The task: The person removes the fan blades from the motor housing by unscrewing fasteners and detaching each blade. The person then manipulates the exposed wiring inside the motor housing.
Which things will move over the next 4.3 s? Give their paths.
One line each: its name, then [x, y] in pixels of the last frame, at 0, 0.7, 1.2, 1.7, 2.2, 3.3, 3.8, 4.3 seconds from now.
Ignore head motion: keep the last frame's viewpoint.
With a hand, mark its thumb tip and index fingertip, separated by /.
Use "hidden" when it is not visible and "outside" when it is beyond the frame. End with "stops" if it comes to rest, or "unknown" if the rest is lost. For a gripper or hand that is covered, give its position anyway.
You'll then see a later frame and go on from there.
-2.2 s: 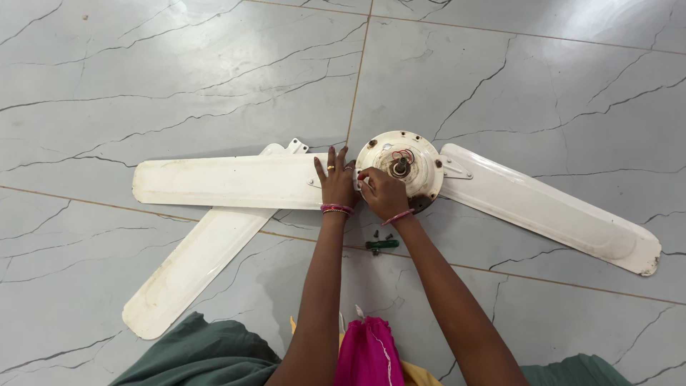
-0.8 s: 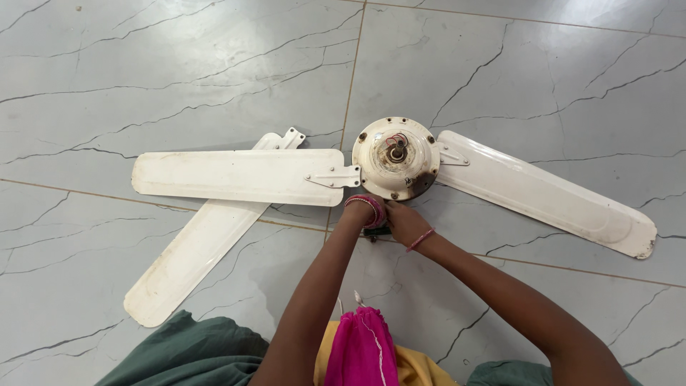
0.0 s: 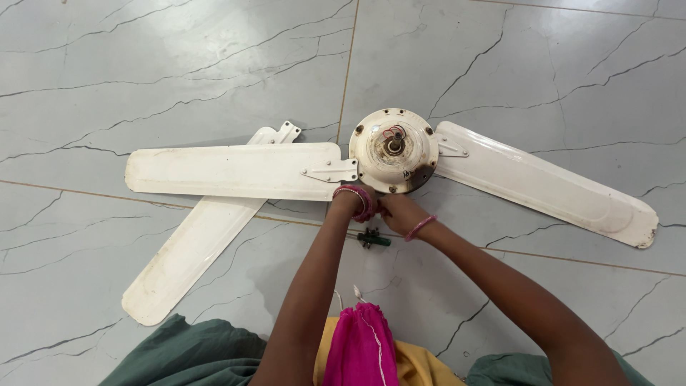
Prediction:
white fan blade: [236, 172] [236, 172] [237, 172] [217, 171] [211, 182] [210, 176] stops
small rusty bolt: [359, 129] [359, 129] [359, 129] [359, 129] [359, 129] [359, 129] [359, 129] [416, 122]
left hand: [373, 214]/[369, 218] [405, 152]/[390, 129] [355, 147]/[341, 132] [311, 135]/[303, 135] [299, 146]/[297, 143] [404, 154]/[387, 128] [397, 149]/[397, 130] [399, 155]/[403, 138]
right hand: [385, 215]/[378, 213] [409, 157]/[414, 150] [406, 152]/[413, 150] [407, 151]/[413, 149] [408, 152]/[415, 149] [427, 158]/[434, 154] [421, 136]/[419, 123] [414, 126]/[425, 130]

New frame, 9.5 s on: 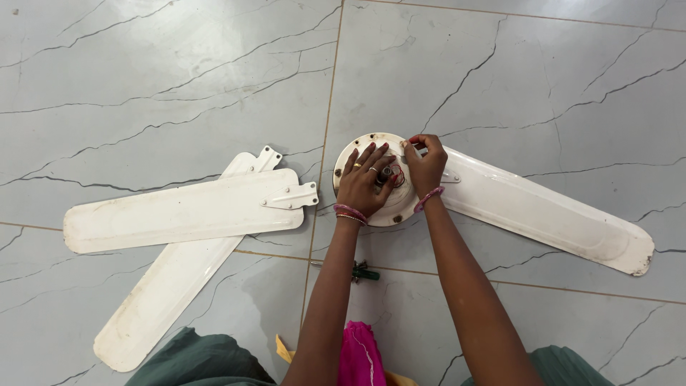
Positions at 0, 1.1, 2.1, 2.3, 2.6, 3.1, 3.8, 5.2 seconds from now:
round white fan motor housing: [377, 179] [379, 179] [366, 184] stops
left hand: [393, 178]/[392, 158] [395, 177]/[393, 159] [387, 171]/[380, 160] [387, 176]/[377, 160] [388, 174]/[378, 160] [387, 174]/[378, 160] [386, 173]/[377, 158] [381, 162]/[364, 162]
right hand: [406, 142]/[412, 141] [408, 138]/[414, 138] [410, 154]/[407, 158] [415, 162]/[410, 158] [405, 162]/[409, 163] [403, 162]/[409, 163] [407, 157]/[413, 166] [447, 175]/[437, 176]

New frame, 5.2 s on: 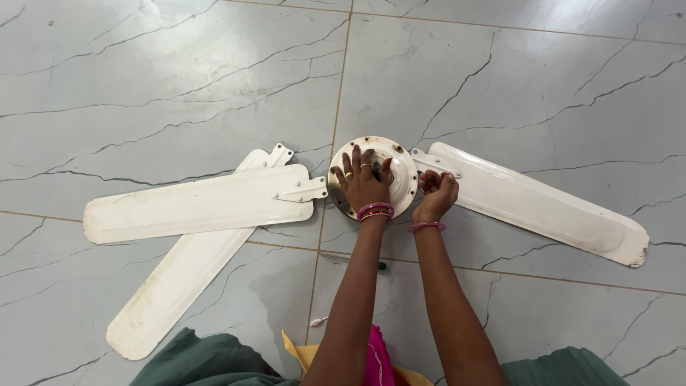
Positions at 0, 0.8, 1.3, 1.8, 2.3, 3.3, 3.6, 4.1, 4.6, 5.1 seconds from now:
small rusty bolt: hidden [417, 187] [417, 187] [416, 165] [415, 157] stops
left hand: [387, 161]/[371, 161] [398, 162]/[355, 151] [400, 169]/[366, 135] [400, 186]/[365, 141] [401, 178]/[374, 145] stops
right hand: [451, 175]/[441, 176] [425, 169]/[425, 171] [414, 179]/[421, 170] [414, 166]/[418, 164] [416, 163]/[419, 155] [422, 161]/[428, 158] [424, 161]/[428, 159] [420, 161]/[424, 156] stops

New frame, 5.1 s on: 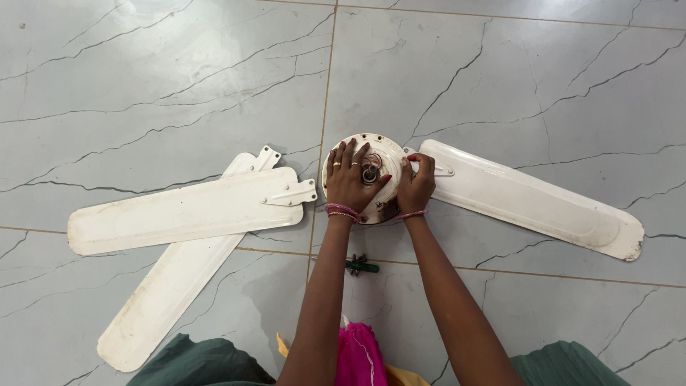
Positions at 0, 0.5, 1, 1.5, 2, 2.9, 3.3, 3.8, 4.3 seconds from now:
small rusty bolt: hidden hidden hidden hidden hidden hidden [405, 179] [403, 163] [403, 160]
left hand: [390, 177]/[365, 144] [390, 177]/[365, 144] [391, 177]/[365, 144] [390, 177]/[365, 144] [390, 176]/[365, 144] [388, 174]/[350, 146] [382, 177]/[335, 155] [384, 172]/[352, 146] [384, 173]/[352, 148]
right hand: [405, 159]/[412, 158] [407, 158]/[414, 160] [407, 159]/[413, 160] [406, 160]/[408, 156] [406, 159]/[410, 157] [438, 145]/[427, 157] [414, 165]/[412, 169] [402, 162]/[408, 155] [405, 159]/[409, 160]

